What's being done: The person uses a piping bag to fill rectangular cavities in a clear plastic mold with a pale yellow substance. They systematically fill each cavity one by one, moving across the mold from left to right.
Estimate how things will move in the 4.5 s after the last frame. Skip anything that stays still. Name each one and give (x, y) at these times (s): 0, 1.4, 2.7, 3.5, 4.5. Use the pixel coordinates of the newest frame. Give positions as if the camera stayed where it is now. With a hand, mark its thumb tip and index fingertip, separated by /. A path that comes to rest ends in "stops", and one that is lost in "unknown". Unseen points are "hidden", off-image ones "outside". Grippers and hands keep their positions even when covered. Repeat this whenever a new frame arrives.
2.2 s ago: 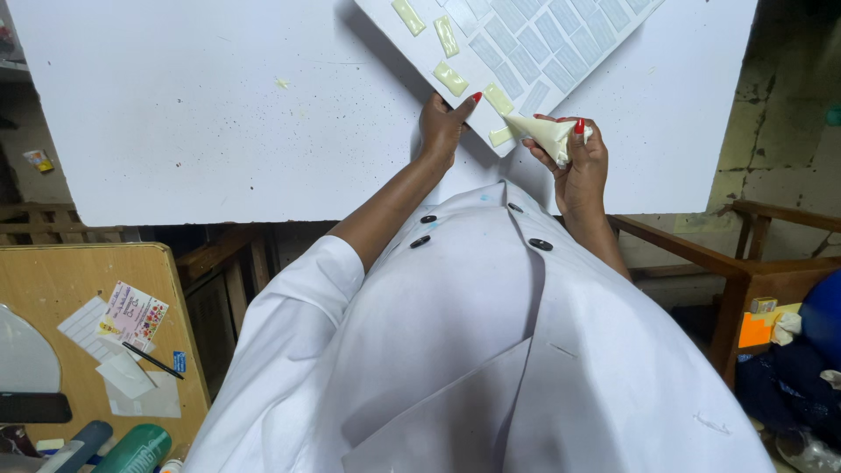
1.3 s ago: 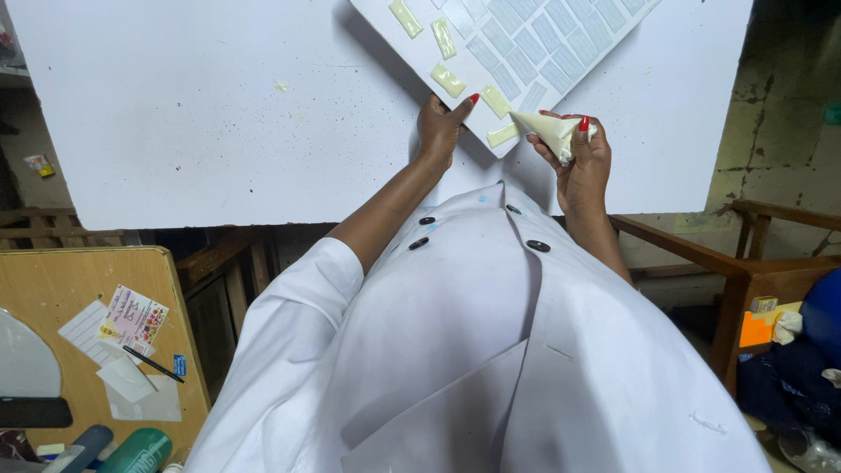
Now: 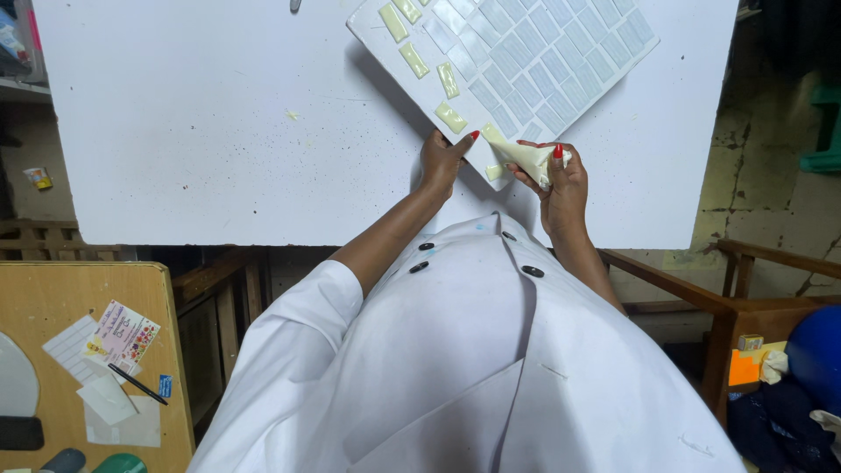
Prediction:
piping bag with pale yellow filling: (531, 159) (533, 149) (615, 209) (701, 228) (652, 212)
square mold tray with rectangular cavities: (499, 59) (499, 54) (514, 48) (533, 45) (509, 30)
left hand: (472, 137)/(456, 130) (470, 138)/(455, 131) (436, 164)/(443, 157) (465, 171)/(467, 163) (467, 121)/(418, 92)
right hand: (557, 145)/(545, 146) (561, 136)/(546, 136) (650, 214)/(630, 202) (741, 233)/(719, 222) (688, 220)/(666, 208)

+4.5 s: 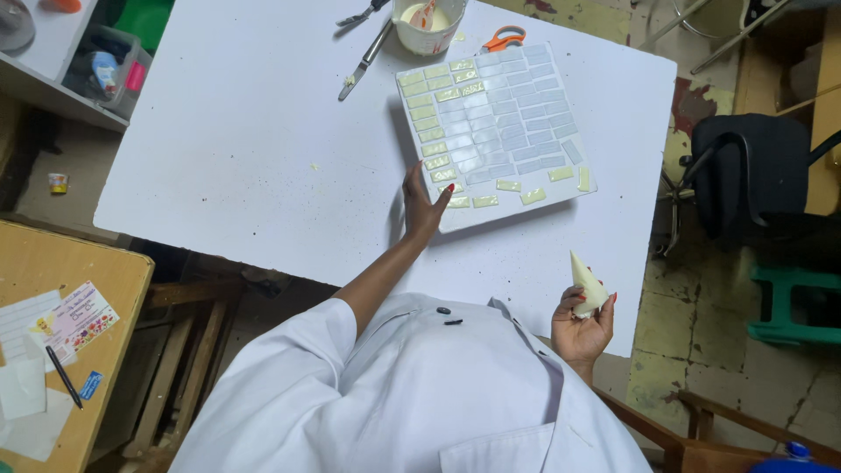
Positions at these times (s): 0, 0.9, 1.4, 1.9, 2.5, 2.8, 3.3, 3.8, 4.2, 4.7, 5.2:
piping bag with pale yellow filling: (587, 285) (565, 265) (552, 262) (533, 249) (529, 246) (503, 224) (482, 213) stops
square mold tray with rectangular cavities: (491, 131) (489, 109) (476, 143) (469, 150) stops
left hand: (452, 189)/(420, 161) (417, 161)/(423, 163) (409, 187)/(405, 189) (457, 231)/(459, 193) (453, 226)/(452, 191) (419, 197)/(381, 184) (432, 193)/(407, 166) (415, 198)/(379, 180) (440, 208)/(446, 197) stops
right hand: (615, 295)/(598, 283) (592, 275)/(577, 263) (579, 271)/(564, 259) (559, 254)/(543, 244) (556, 247)/(539, 238) (526, 226)/(514, 215) (494, 210)/(491, 209) (491, 206)/(488, 206) stops

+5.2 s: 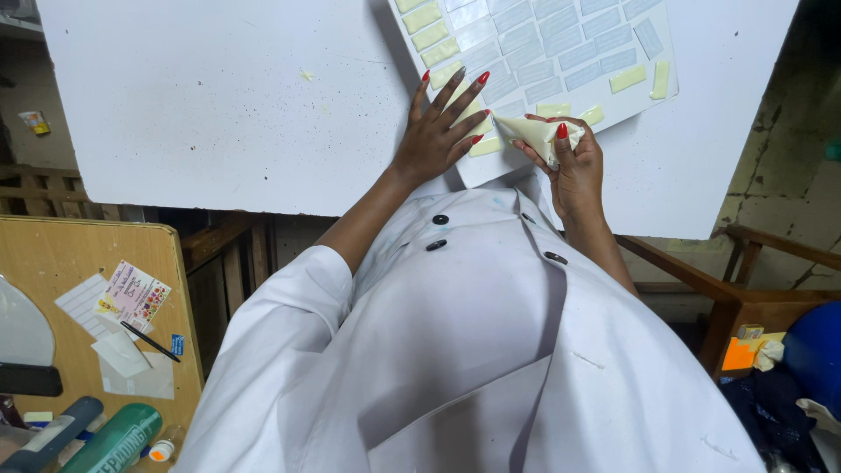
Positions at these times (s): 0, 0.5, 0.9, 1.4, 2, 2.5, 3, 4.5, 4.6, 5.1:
piping bag with pale yellow filling: (539, 135) (539, 140) (553, 138) (566, 136) (563, 125) (555, 123) (539, 127) (544, 130) (531, 134) (542, 130)
left hand: (480, 134)/(486, 115) (472, 131)/(478, 102) (452, 125)/(449, 85) (411, 106)/(395, 62) (391, 99)/(363, 63) stops
right hand: (561, 130)/(552, 123) (562, 134)/(555, 128) (573, 133)/(566, 127) (586, 133)/(581, 126) (582, 123)/(579, 119) (573, 118)/(571, 114) (559, 121)/(552, 118) stops

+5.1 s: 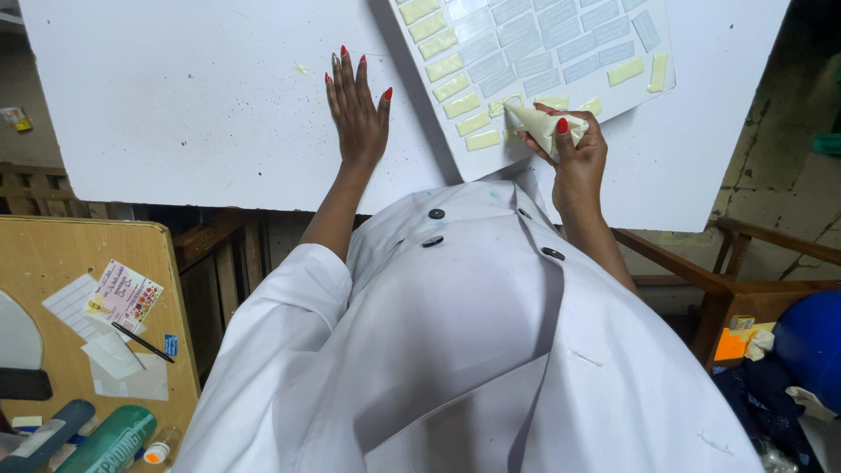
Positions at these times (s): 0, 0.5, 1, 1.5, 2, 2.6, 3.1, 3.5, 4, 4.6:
piping bag with pale yellow filling: (544, 126) (550, 129) (552, 130) (552, 131) (552, 130) (548, 132) (537, 133) (542, 131) (559, 130) (561, 127)
left hand: (391, 91)/(361, 56) (390, 91)/(361, 56) (389, 91)/(361, 57) (468, 135)/(475, 107) (479, 124)/(488, 103) (478, 135)/(489, 112) stops
right hand: (560, 118)/(554, 119) (566, 120)/(561, 122) (569, 124)/(565, 123) (578, 123)/(564, 121) (578, 123)/(565, 120) (573, 124)/(561, 121) (561, 126)/(550, 123) (563, 122)/(553, 120) (579, 122)/(568, 118) (582, 119)/(573, 116)

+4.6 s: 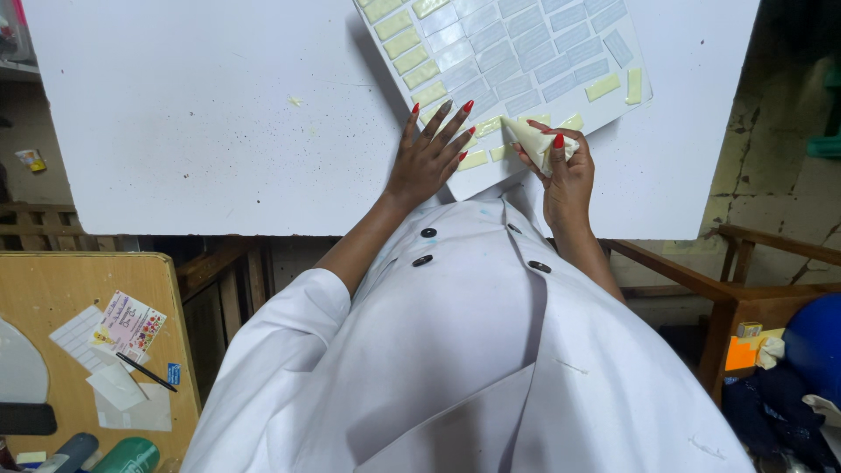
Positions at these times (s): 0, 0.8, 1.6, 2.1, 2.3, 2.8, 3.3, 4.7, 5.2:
piping bag with pale yellow filling: (539, 143) (528, 150) (519, 158) (523, 158) (537, 154) (534, 154) (539, 151) (541, 152) (542, 141)
left hand: (463, 155)/(472, 133) (464, 155)/(474, 132) (464, 155)/(474, 132) (463, 154)/(475, 132) (464, 154)/(475, 132) (465, 154)/(475, 132) (466, 154)/(475, 132) (466, 153)/(475, 131) (458, 133)/(462, 105)
right hand: (558, 135)/(550, 133) (549, 141)/(540, 140) (539, 148)/(530, 147) (544, 148)/(535, 146) (557, 145)/(548, 143) (557, 145)/(547, 143) (560, 142)/(551, 139) (563, 143)/(552, 141) (570, 140)/(557, 130)

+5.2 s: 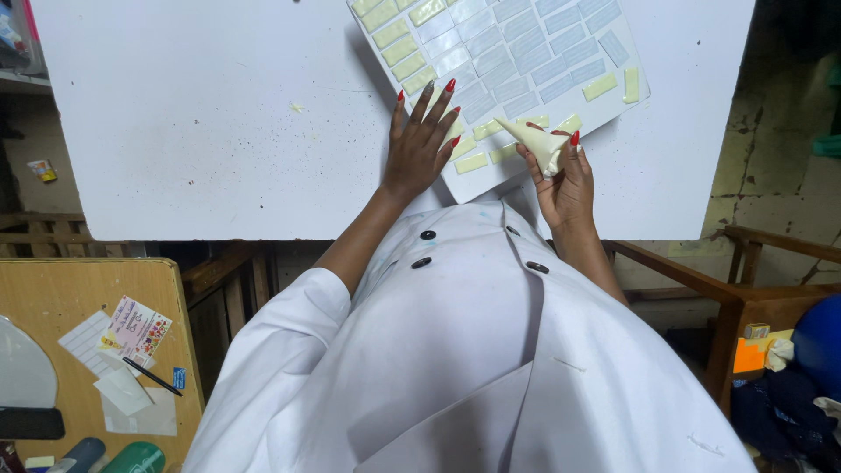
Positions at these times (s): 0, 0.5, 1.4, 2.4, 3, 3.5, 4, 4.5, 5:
piping bag with pale yellow filling: (540, 143) (516, 129) (504, 126) (527, 125) (530, 118) (524, 113) (505, 127) (513, 119) (517, 117)
right hand: (568, 141)/(555, 132) (535, 119)/(525, 117) (520, 110)/(514, 114) (544, 111)/(539, 118) (548, 102)/(543, 109) (543, 99)/(538, 107) (521, 111)/(518, 116) (527, 107)/(526, 111) (530, 107)/(530, 112)

